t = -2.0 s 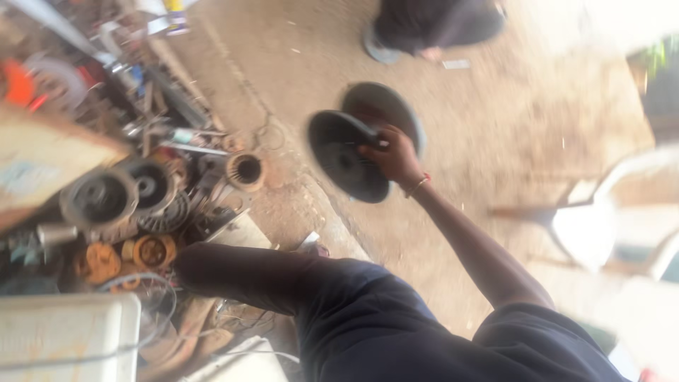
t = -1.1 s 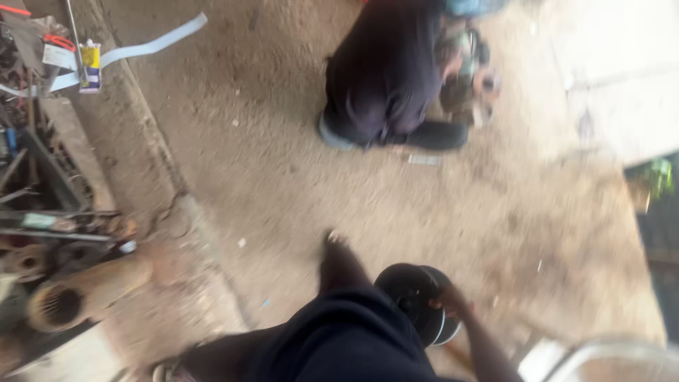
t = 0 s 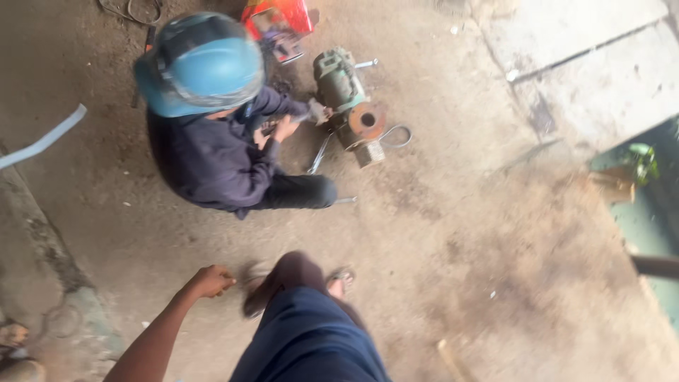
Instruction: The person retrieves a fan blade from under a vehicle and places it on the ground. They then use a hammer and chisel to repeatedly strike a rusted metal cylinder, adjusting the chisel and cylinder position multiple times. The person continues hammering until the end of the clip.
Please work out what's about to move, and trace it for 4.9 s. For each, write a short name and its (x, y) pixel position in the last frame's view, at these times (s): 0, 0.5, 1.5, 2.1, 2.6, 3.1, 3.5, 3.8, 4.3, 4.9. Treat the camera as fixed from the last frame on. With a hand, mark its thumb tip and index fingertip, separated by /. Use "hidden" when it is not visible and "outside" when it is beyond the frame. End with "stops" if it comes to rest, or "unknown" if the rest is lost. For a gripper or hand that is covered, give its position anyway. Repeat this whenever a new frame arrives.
large grey plastic wire spool: (412, 344) (510, 287) outside outside outside outside outside outside outside outside
left hand: (244, 276)/(239, 278) (376, 185)/(362, 188) (444, 34)/(441, 45) outside outside outside outside outside outside outside
right hand: (382, 340)/(393, 334) (503, 289)/(507, 291) outside outside outside outside outside outside outside outside

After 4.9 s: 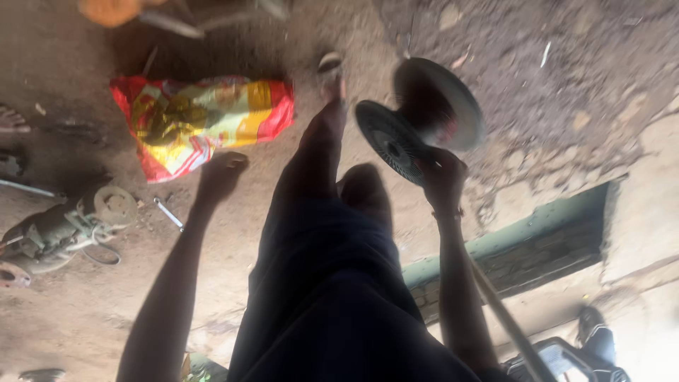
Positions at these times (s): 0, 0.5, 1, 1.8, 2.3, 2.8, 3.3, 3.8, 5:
large grey plastic wire spool: (420, 120) (355, 2) outside outside outside outside outside outside outside
left hand: (262, 151)/(259, 144) (309, 55)/(286, 46) outside outside outside outside outside outside outside
right hand: (418, 154)/(421, 148) (402, 3)/outside outside outside outside outside outside outside outside

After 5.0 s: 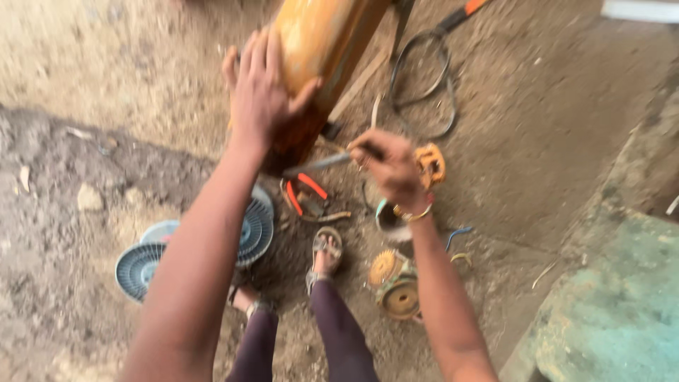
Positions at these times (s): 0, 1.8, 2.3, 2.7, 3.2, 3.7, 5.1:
steel chisel: (331, 160) (320, 164) (324, 162) (324, 151) (300, 153) (286, 148) (451, 195)
right hand: (344, 144)/(345, 146) (315, 161)/(307, 144) (317, 162)/(307, 146) (300, 156)/(286, 134) (243, 150)/(216, 125) (236, 129)/(207, 101) outside

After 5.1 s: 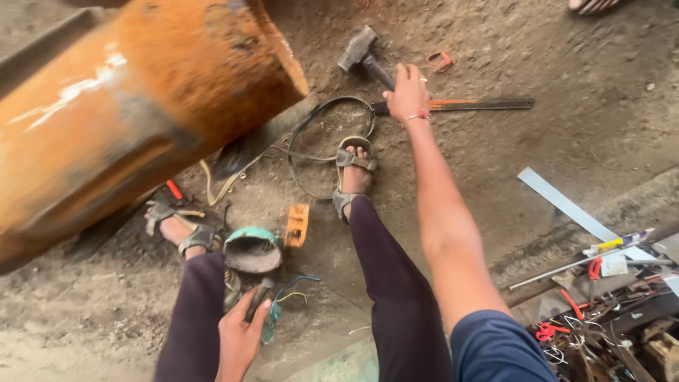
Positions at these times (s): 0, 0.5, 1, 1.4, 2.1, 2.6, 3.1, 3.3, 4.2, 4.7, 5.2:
steel chisel: (256, 302) (260, 296) (92, 281) (72, 208) (75, 226) (89, 207) (75, 220) (74, 219) stops
club hammer with black handle: (376, 68) (376, 122) (407, 272) (341, 305) (236, 356) (222, 335) outside (160, 311) (189, 296) (175, 280) (184, 293)
left hand: (271, 296)/(263, 289) (269, 294)/(258, 279) (89, 275)/(109, 273) (45, 192)/(90, 202) (80, 215)/(89, 232) (83, 190)/(107, 215) (72, 209)/(90, 223) (71, 207)/(89, 222) (71, 200)/(90, 215) stops
right hand: (373, 84)/(393, 42) (339, 96)/(350, 102) (380, 250)/(390, 249) (322, 294)/(330, 289) (227, 346)/(231, 343) (217, 330)/(212, 331) (145, 353)/(145, 366) (170, 325)/(167, 331) (193, 295)/(185, 303) (183, 293)/(183, 293) (185, 299)/(183, 300)

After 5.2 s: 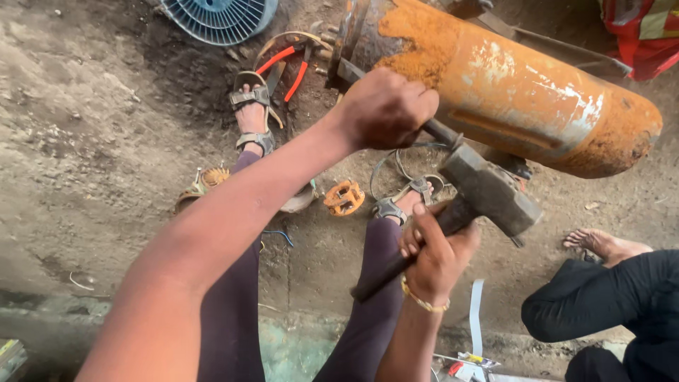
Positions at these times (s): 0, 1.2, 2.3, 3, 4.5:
steel chisel: (398, 103) (396, 103) (391, 98) (396, 98) (377, 140)
club hammer with black handle: (451, 221) (516, 271) (441, 216) (510, 271) (442, 261)
left hand: (425, 102)/(408, 114) (419, 99)/(407, 115) (418, 99)/(409, 106) (420, 101)/(410, 107) (405, 147)/(386, 149)
right hand: (438, 222)/(448, 224) (489, 229)/(494, 233) (444, 223)/(451, 224) (493, 243)/(498, 247) (422, 239)/(433, 246)

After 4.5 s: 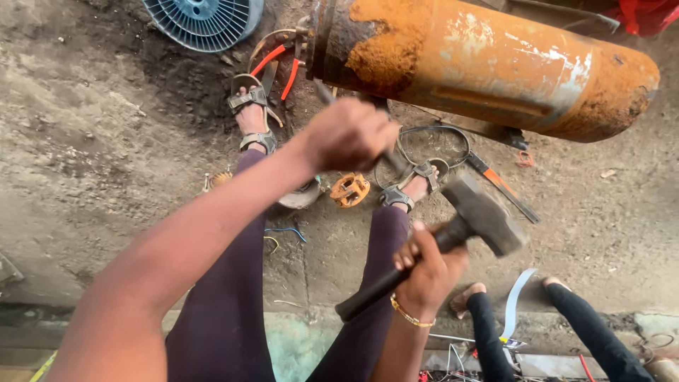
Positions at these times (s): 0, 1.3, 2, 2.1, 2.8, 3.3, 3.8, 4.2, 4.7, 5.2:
steel chisel: (363, 129) (338, 128) (338, 119) stops
club hammer with black handle: (439, 243) (382, 252) (361, 225) (375, 253) (351, 210) (359, 212) (350, 225) (347, 212) (356, 221) (361, 225)
left hand: (392, 133)/(373, 138) (367, 161)/(343, 145) (364, 135)/(347, 129) (368, 134)/(348, 129) (360, 131)/(348, 128) stops
right hand: (418, 222)/(429, 229) (371, 236)/(375, 243) (360, 216)/(360, 225) (380, 230)/(373, 240) (351, 208)/(352, 214) (357, 206)/(360, 213) (352, 213)/(354, 221) (354, 213)/(356, 217) (347, 208)/(347, 213) (357, 213)/(361, 219)

